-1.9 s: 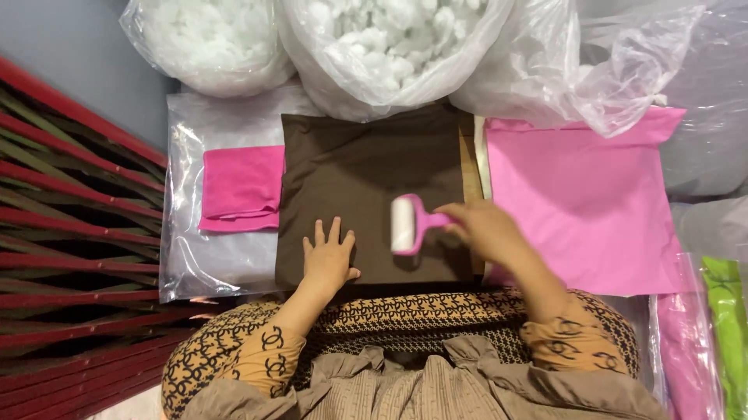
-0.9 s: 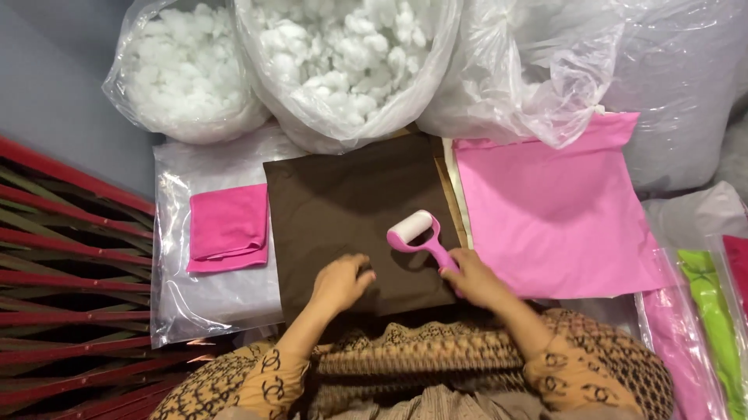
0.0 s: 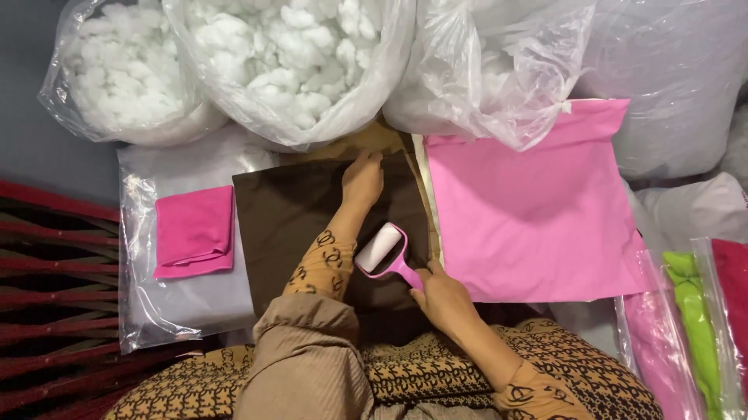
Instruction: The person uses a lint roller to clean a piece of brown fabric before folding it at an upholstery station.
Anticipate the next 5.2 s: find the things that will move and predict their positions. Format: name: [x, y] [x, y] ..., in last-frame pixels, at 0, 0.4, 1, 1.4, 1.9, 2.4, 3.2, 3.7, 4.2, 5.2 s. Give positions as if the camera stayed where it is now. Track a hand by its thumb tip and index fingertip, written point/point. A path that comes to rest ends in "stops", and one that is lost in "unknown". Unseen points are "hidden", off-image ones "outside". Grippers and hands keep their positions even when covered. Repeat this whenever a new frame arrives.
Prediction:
pink lint roller: [388, 257] [413, 269] [380, 228] [352, 163] [318, 218] [320, 258] [417, 243] [426, 250] [425, 241] [412, 196]
brown fabric piece: [332, 239] [354, 286] [330, 285] [320, 229] [311, 219] stops
left hand: [376, 174]/[377, 159] [259, 265]/[257, 257] [217, 238]/[195, 234] [245, 198]/[209, 166] [286, 301]/[282, 262] [300, 295]/[282, 255] [302, 287]/[280, 242] [310, 289]/[292, 246] [310, 292]/[293, 248] [296, 279]/[282, 234]
right hand: [414, 294]/[418, 274] [468, 292]/[463, 276] [435, 223]/[426, 203] [387, 160]/[383, 151] [345, 220]/[341, 206] [351, 257]/[345, 243] [438, 248]/[436, 233] [452, 255]/[445, 240] [445, 243]/[442, 228] [425, 197]/[423, 184]

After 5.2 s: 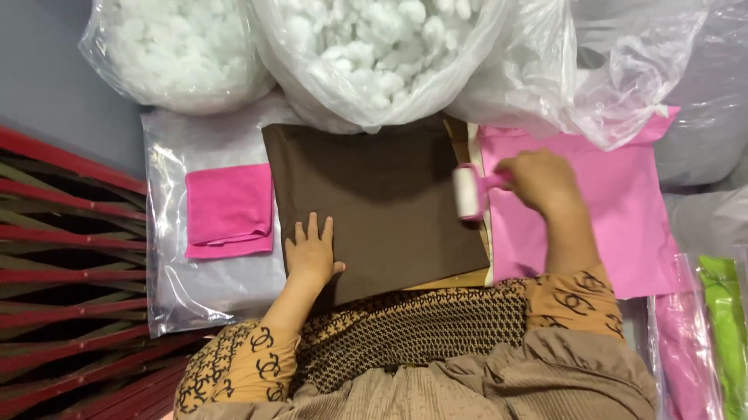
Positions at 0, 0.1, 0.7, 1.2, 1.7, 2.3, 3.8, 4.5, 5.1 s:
pink lint roller: [476, 189] [459, 183] [417, 209] [446, 234] [469, 244] [405, 230] [441, 222] [530, 224] [419, 167]
brown fabric piece: [374, 208] [374, 208] [374, 208] [374, 208] [374, 208] [374, 208] [371, 209] [461, 233] [390, 243]
left hand: [343, 267]/[327, 220] [344, 266]/[328, 219] [353, 273]/[337, 226] [362, 282]/[342, 230] [364, 285]/[343, 227] [361, 287]/[343, 231] [422, 145]/[424, 122] [349, 245]/[337, 248] [264, 176]/[271, 171]
right hand: [492, 191]/[488, 177] [479, 188]/[476, 172] [453, 216]/[447, 199] [481, 240]/[473, 223] [502, 245]/[492, 233] [444, 229]/[435, 216] [462, 259]/[466, 245] [609, 249]/[613, 230] [471, 140]/[461, 142]

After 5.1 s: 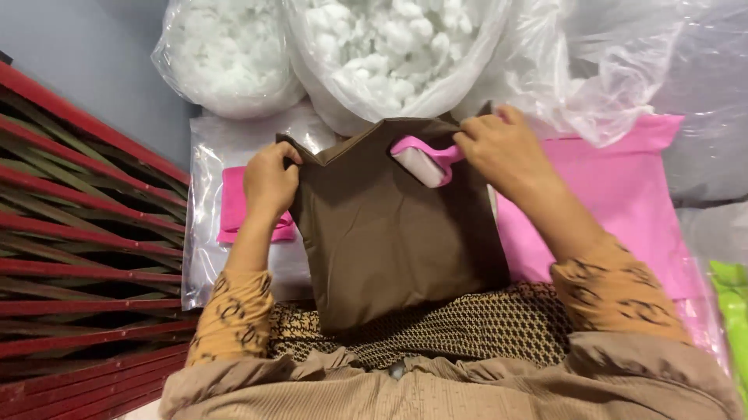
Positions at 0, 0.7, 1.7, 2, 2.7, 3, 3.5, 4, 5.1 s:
pink lint roller: [425, 161] [370, 209] [375, 194] [474, 186] [459, 221] [416, 256] [393, 270] stops
brown fabric piece: [397, 228] [374, 201] stops
left hand: [291, 167]/[297, 162] [352, 276]/[341, 235] [358, 271]/[341, 228] [355, 274]/[338, 227] [356, 280]/[339, 231] [356, 283]/[337, 231] [362, 286]/[344, 233] [361, 287]/[344, 233] [362, 287]/[352, 237]
right hand: [472, 137]/[463, 139] [402, 203]/[399, 194] [409, 196]/[404, 182] [496, 188]/[494, 175] [488, 231]/[483, 216] [445, 258]/[440, 246] [427, 270]/[421, 257] stops

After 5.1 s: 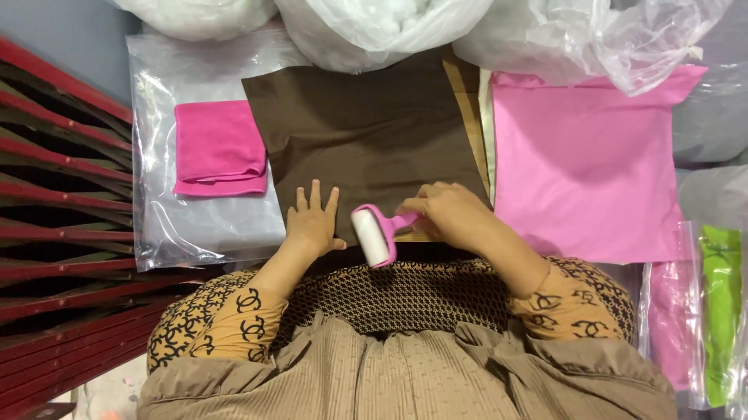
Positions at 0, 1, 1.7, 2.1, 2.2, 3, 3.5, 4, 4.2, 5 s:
pink lint roller: [380, 232] [419, 205] [394, 228] [402, 178] [366, 194] [467, 143] [429, 129] [387, 130] [487, 115] [418, 130]
left hand: [344, 247]/[333, 191] [337, 238]/[326, 187] [344, 238]/[328, 186] [342, 226]/[321, 176] [340, 227]/[320, 178] [342, 235]/[320, 194] [340, 210]/[321, 167] [340, 210]/[322, 169] [346, 214]/[326, 170] [340, 140]/[324, 111]
right hand: [419, 226]/[409, 213] [456, 208]/[449, 193] [428, 220]/[419, 208] [439, 180]/[431, 165] [404, 187]/[395, 173] [493, 150]/[486, 132] [456, 129]/[450, 113] [417, 133]/[412, 118] [506, 122]/[499, 105] [458, 135]/[452, 117]

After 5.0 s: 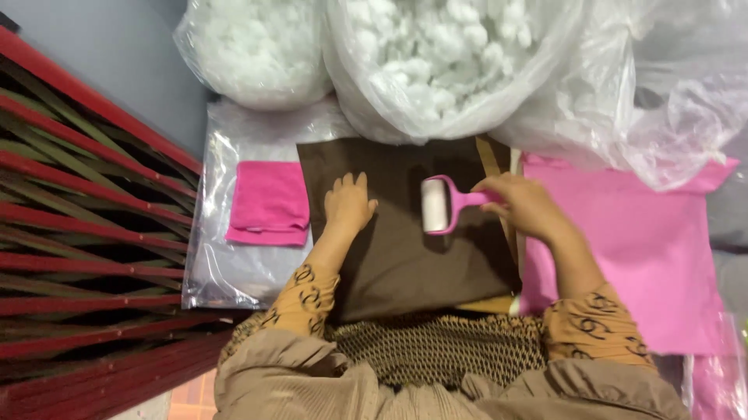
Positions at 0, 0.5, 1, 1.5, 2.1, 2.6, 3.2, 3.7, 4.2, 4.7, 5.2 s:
pink lint roller: [445, 203] [433, 201] [432, 241] [476, 241] [495, 260] [520, 294] [441, 211] [419, 226] [480, 235] [423, 195] [399, 228]
brown fabric piece: [407, 228] [406, 219] [412, 267] [416, 276] [417, 216] [410, 232] [407, 232] [406, 232] [417, 261] [416, 228] [406, 224]
left hand: [373, 204]/[361, 178] [354, 154]/[358, 153] [395, 247]/[399, 249] [325, 234]/[328, 229] [318, 274]/[335, 267] [368, 280]/[348, 258] [381, 267]/[371, 245] [375, 269]/[371, 263] [393, 256]/[385, 237] [391, 231]/[372, 186] [352, 286]/[349, 246]
right hand: [483, 211]/[477, 194] [470, 215]/[461, 194] [474, 224]/[461, 217] [512, 241]/[508, 224] [527, 259]/[525, 242] [562, 300]/[532, 270] [472, 230]/[469, 216] [450, 236]/[447, 223] [522, 247]/[511, 239] [449, 204]/[450, 197] [429, 239]/[426, 217]

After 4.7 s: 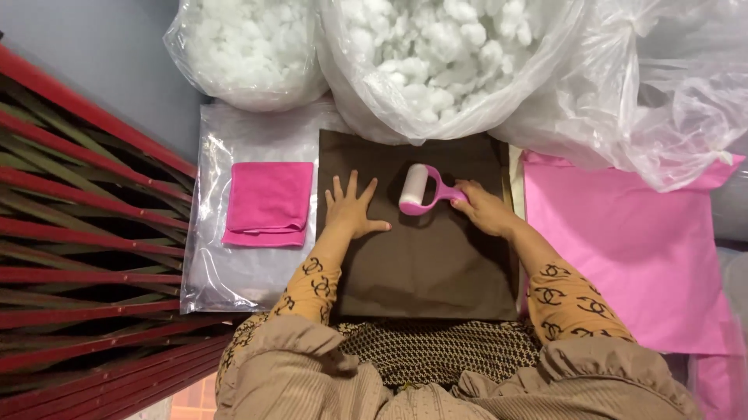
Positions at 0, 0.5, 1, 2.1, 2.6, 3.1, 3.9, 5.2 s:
pink lint roller: [424, 190] [400, 224] [484, 236] [517, 254] [505, 244] [500, 269] [435, 268] [442, 261]
left hand: [392, 227]/[372, 181] [352, 284]/[348, 243] [358, 288]/[354, 244] [366, 285]/[358, 238] [387, 284]/[379, 229] [373, 283]/[371, 223] [374, 289]/[368, 232] [376, 291]/[367, 231]
right hand: [450, 199]/[452, 191] [431, 236]/[427, 213] [506, 246]/[504, 229] [540, 268]/[526, 247] [529, 260]/[518, 243] [516, 278]/[508, 266] [475, 279]/[464, 262] [474, 268]/[466, 253]

